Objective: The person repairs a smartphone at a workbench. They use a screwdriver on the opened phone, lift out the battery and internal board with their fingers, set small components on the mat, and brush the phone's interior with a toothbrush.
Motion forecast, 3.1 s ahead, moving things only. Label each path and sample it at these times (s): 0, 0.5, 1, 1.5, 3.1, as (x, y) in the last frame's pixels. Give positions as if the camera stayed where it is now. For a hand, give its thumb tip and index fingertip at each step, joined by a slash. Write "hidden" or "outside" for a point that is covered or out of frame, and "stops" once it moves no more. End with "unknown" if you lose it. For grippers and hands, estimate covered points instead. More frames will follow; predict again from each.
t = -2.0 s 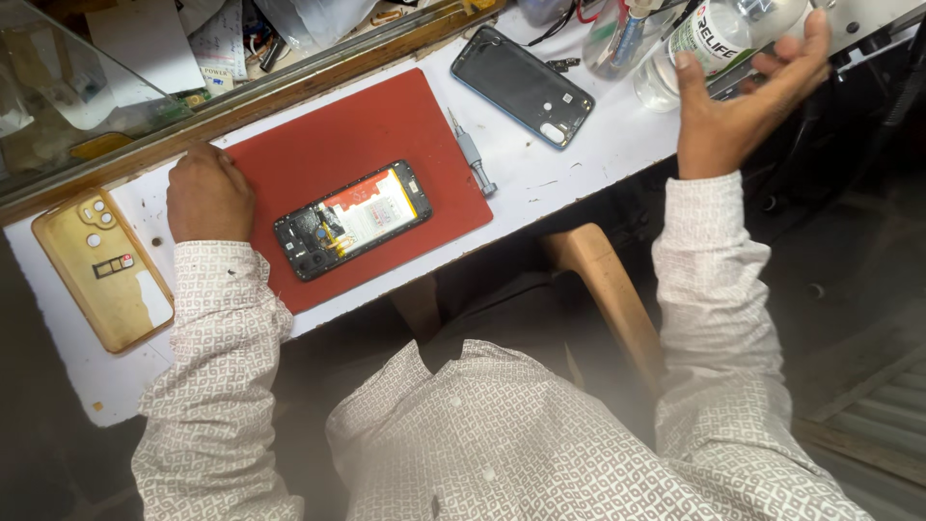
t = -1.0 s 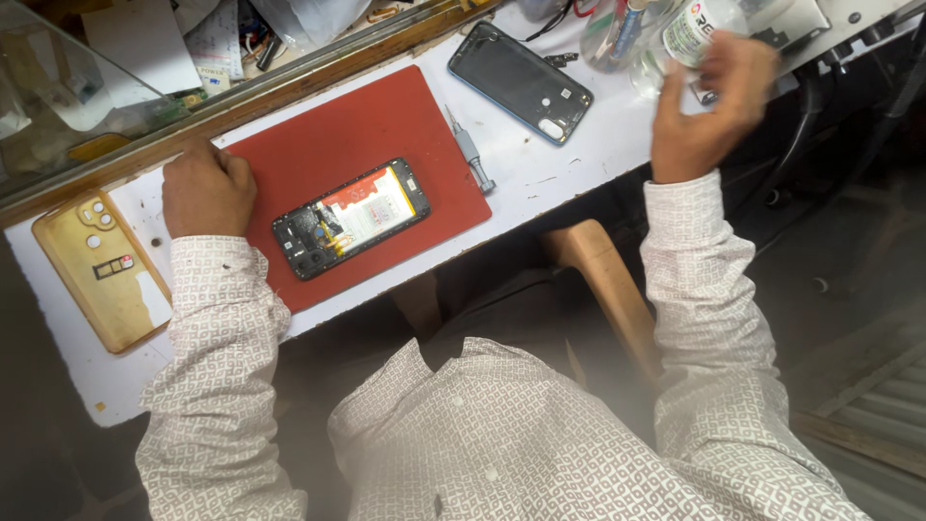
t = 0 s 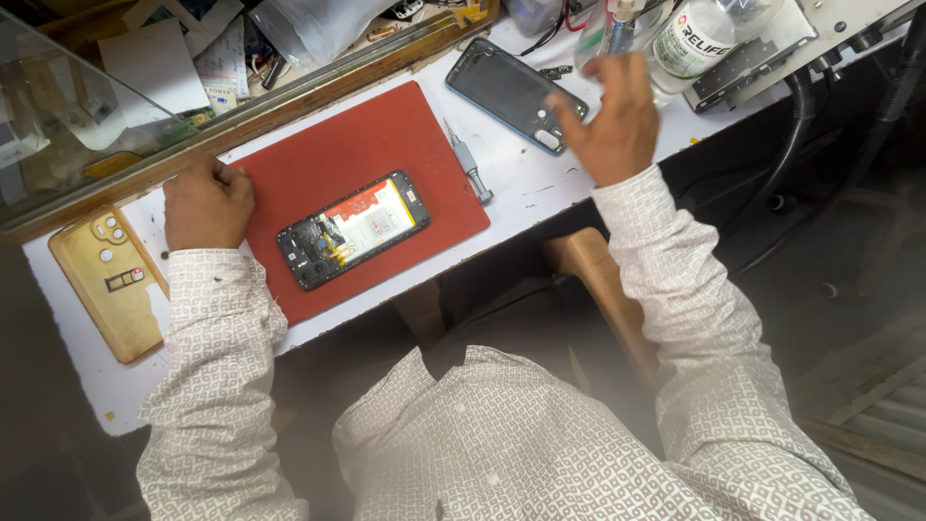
clear RELIFE plastic bottle: (696, 38) (696, 38) (696, 38) outside outside
dark blue phone back cover: (515, 94) (499, 98) (497, 83) stops
left hand: (234, 172)/(226, 180) (230, 157)/(219, 168) (211, 149)/(205, 170) (239, 148)/(234, 169) (358, 180)/(354, 184)
right hand: (554, 97)/(594, 69) (518, 143)/(548, 112) (587, 104)/(612, 75) (707, 11)/outside outside

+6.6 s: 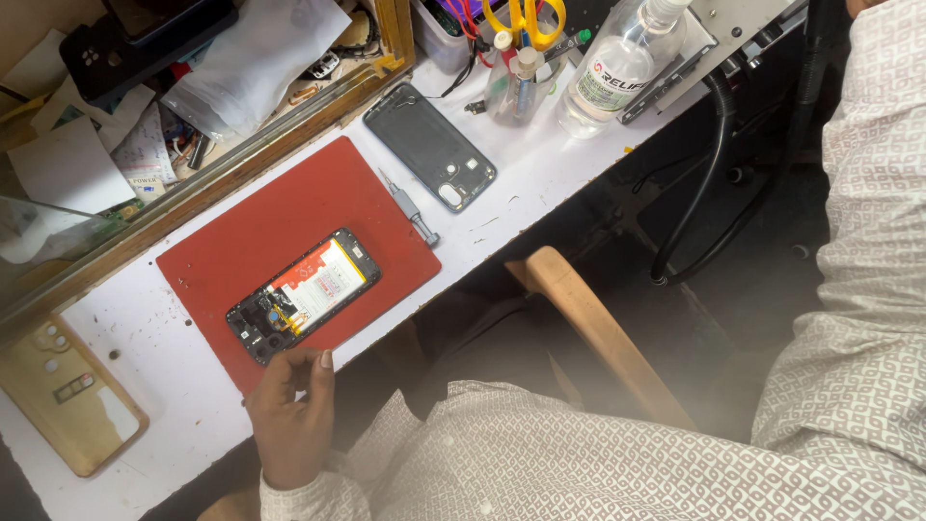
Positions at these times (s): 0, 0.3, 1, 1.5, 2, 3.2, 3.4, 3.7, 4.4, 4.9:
opened smartphone with exposed battery: (304, 295) (304, 295) (167, 328) (147, 337) (77, 334) (31, 346) (26, 342) (105, 305) (157, 317) (159, 318)
black plastic speaker cover: (359, 253) (359, 253) (238, 282) (210, 283) (105, 280) (43, 314) (33, 306) (115, 269) (183, 280) (181, 284)
thin metal blade: hidden hidden (222, 321) (197, 307) (115, 333) outside outside (26, 347) (101, 343) (102, 346)
left hand: (324, 354)/(321, 361) (311, 370)/(306, 377) (200, 341)/(132, 300) (190, 342)/(76, 282) (91, 354)/outside (17, 391)/outside (16, 382)/outside (108, 354)/outside (159, 364)/(90, 264) (164, 364)/(95, 264)

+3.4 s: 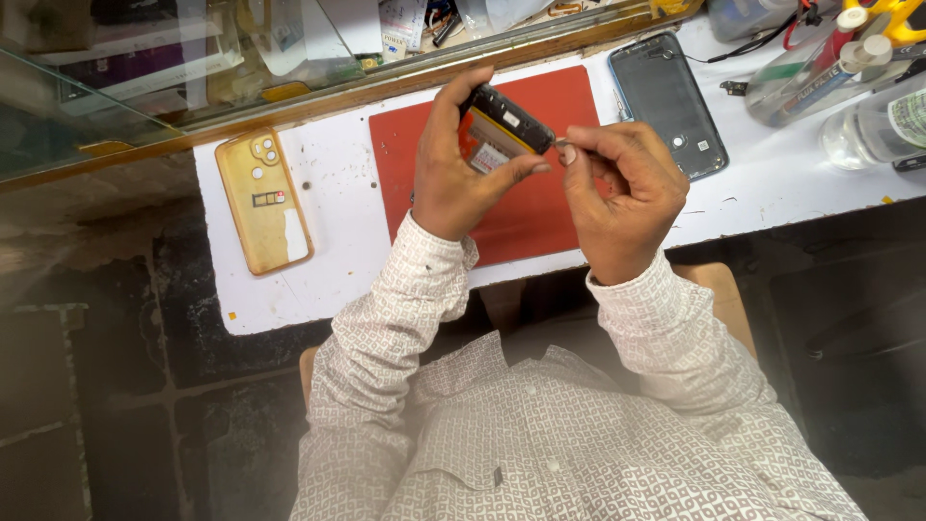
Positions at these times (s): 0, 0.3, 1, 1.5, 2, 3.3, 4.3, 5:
opened smartphone with exposed battery: (489, 145) (511, 141) (505, 169) (505, 170) (503, 171) (486, 181) (484, 170) (494, 141)
black plastic speaker cover: (514, 120) (546, 116) (563, 148) (565, 150) (562, 149) (546, 156) (696, 143) (696, 143)
thin metal blade: (560, 142) (580, 148) (573, 168) (571, 171) (566, 173) hidden hidden hidden
left hand: (549, 170)/(485, 70) (557, 178)/(520, 63) (551, 203)/(539, 105) (551, 205)/(541, 107) (551, 200)/(540, 108) (533, 204)/(541, 95) (540, 203)/(515, 80) (536, 157)/(475, 63)
right hand: (572, 149)/(574, 131) (589, 153)/(591, 142) (581, 168)/(585, 162) (578, 171)/(579, 163) (580, 182)/(570, 173) (552, 187)/(556, 151) (717, 165)/(731, 148) (535, 135)/(541, 110)

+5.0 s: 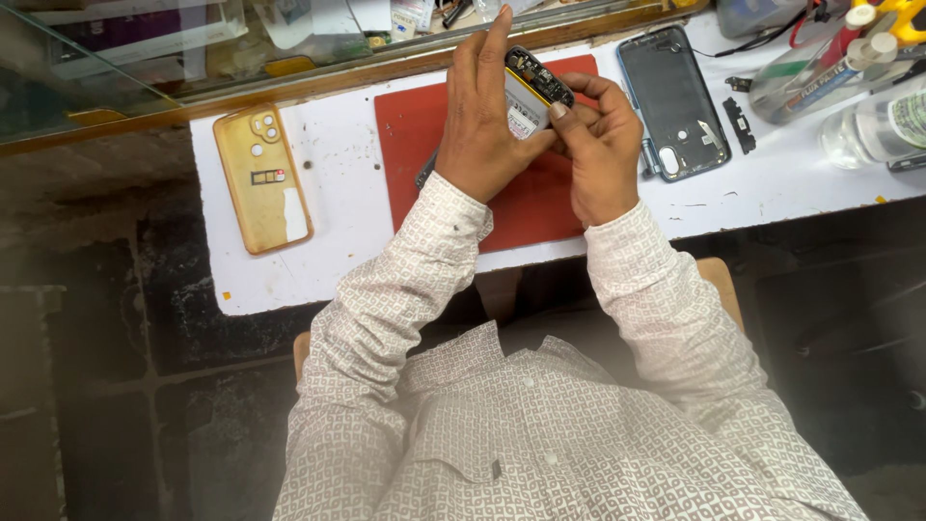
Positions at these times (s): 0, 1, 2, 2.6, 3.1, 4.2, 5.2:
opened smartphone with exposed battery: (506, 116) (490, 142) (498, 148) stops
left hand: (556, 130)/(501, 14) (466, 112)/(456, 90) (476, 117)/(469, 93) (477, 114)/(471, 91) (475, 115)/(469, 87) (474, 116)/(470, 86) (465, 92)/(474, 89)
right hand: (557, 104)/(564, 78) (715, 154)/(728, 146) (685, 153)/(695, 153) (662, 130)/(673, 120) (496, 111)/(494, 95) (496, 87)/(483, 84) (499, 84)/(487, 84)

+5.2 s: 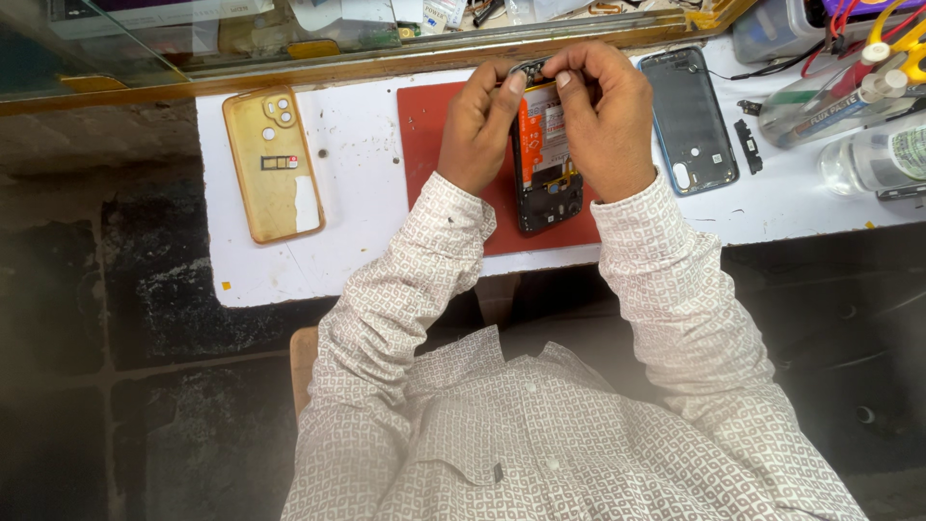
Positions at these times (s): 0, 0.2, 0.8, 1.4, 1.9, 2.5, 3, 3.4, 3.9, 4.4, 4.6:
thin metal blade: (547, 80) hidden hidden hidden (541, 100) (537, 92) (538, 92) stops
right hand: (563, 72)/(551, 71) (566, 69)/(555, 68) (573, 64)/(562, 65) (572, 74)/(565, 66) (548, 107)/(544, 96) (545, 98)/(540, 90) (544, 96)/(541, 91) (547, 98)/(545, 89) stops

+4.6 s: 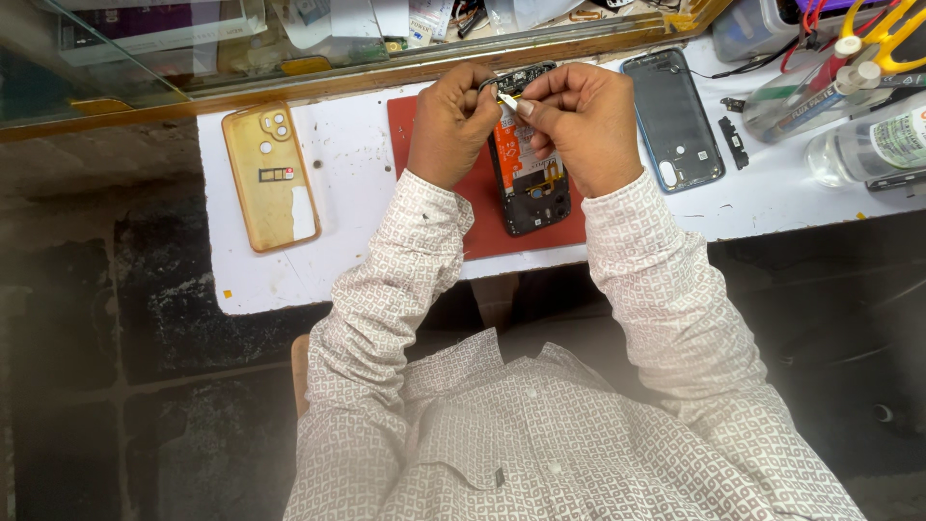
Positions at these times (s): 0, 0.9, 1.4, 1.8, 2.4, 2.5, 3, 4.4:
opened smartphone with exposed battery: (530, 148) (534, 144) (498, 129) (503, 132) (516, 131) (515, 130) (516, 130) (503, 131)
thin metal blade: (509, 101) (611, 78) (789, 169) stops
left hand: (496, 91)/(502, 89) (517, 111)/(507, 83) (481, 97)/(475, 66) (488, 102)/(478, 60) (505, 103)/(492, 52) (504, 104)/(492, 54) (507, 105)/(491, 53) (493, 103)/(480, 55)
right hand: (524, 106)/(526, 98) (615, 96)/(622, 78) (791, 186)/(792, 179) (760, 159)/(773, 151) (532, 82)/(543, 54) (530, 78)/(540, 54) (530, 75)/(537, 57) (537, 74)/(537, 51)

